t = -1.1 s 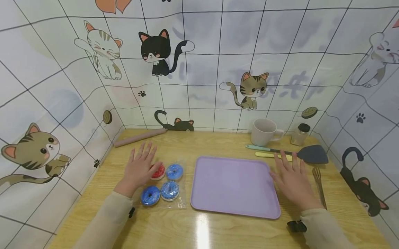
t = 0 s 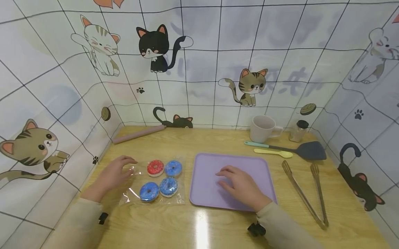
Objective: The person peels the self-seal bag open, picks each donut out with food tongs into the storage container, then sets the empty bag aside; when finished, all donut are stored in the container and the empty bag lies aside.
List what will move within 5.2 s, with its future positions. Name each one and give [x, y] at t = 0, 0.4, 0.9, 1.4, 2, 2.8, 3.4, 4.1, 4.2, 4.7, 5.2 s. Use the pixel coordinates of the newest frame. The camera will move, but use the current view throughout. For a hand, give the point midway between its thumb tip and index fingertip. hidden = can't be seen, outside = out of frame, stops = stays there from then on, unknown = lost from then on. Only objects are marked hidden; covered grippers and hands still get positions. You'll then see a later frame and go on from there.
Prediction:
left hand: [138, 167] [134, 177] [136, 182] [140, 183] stops
right hand: [220, 180] [203, 187] [188, 196] [180, 202] [180, 202] [182, 201] [184, 195] [187, 197] [187, 197] [180, 188] [176, 192]

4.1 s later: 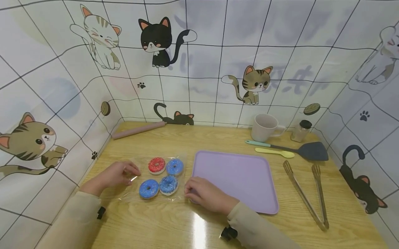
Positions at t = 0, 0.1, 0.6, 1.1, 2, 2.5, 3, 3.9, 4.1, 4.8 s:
right hand: [187, 195] [188, 195] [180, 186] [176, 190] [182, 186] [189, 187] [193, 187] [182, 176] [180, 176] [183, 174]

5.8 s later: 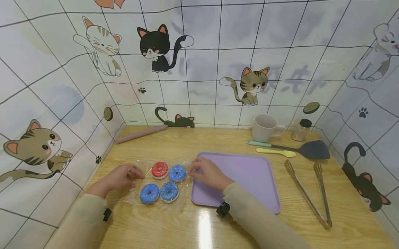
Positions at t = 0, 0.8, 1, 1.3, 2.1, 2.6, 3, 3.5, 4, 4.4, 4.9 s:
left hand: [142, 183] [142, 182] [142, 183] [142, 182] [142, 182] [142, 182] [143, 181] [145, 176] [158, 171] [165, 173] [165, 173]
right hand: [192, 175] [195, 174] [193, 169] [188, 168] [193, 166] [200, 166] [204, 169] [201, 172] [196, 186] stops

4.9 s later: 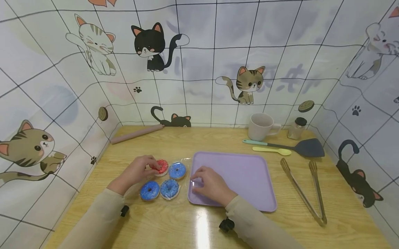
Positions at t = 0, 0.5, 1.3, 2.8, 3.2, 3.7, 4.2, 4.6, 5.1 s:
left hand: [161, 172] [160, 170] [156, 163] [160, 166] [158, 164] [160, 167] [160, 170] [160, 168] [160, 167]
right hand: [194, 186] [194, 186] [193, 186] [194, 187] [195, 187] [224, 182] [266, 183] [297, 187] [311, 187]

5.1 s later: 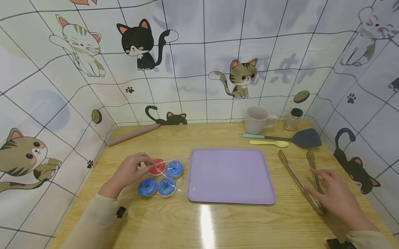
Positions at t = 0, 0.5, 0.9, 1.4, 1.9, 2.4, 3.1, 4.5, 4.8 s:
metal food tongs: [307, 181] [308, 181] [306, 176] [291, 167] [248, 164] [220, 169] [206, 171] [205, 171] [217, 173]
blue sprinkled donut: [175, 169] [175, 169] [175, 169] [175, 169] [175, 169] [175, 169] [175, 169] [179, 169] [191, 170]
right hand: [309, 179] [309, 181] [314, 180] [301, 175] [260, 171] [234, 172] [217, 172] [217, 171] [229, 174]

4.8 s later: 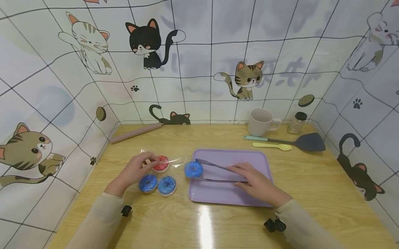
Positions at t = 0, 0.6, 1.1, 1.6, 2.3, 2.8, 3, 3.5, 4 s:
metal food tongs: [220, 174] [252, 170] [269, 171] [271, 171] [246, 175] [225, 176] [217, 176] [202, 180] [193, 184]
blue sprinkled donut: [194, 170] [227, 161] [244, 159] stops
right hand: [232, 176] [267, 175] [282, 176] [283, 177] [261, 180] [240, 180] [232, 179] [216, 180] [207, 182]

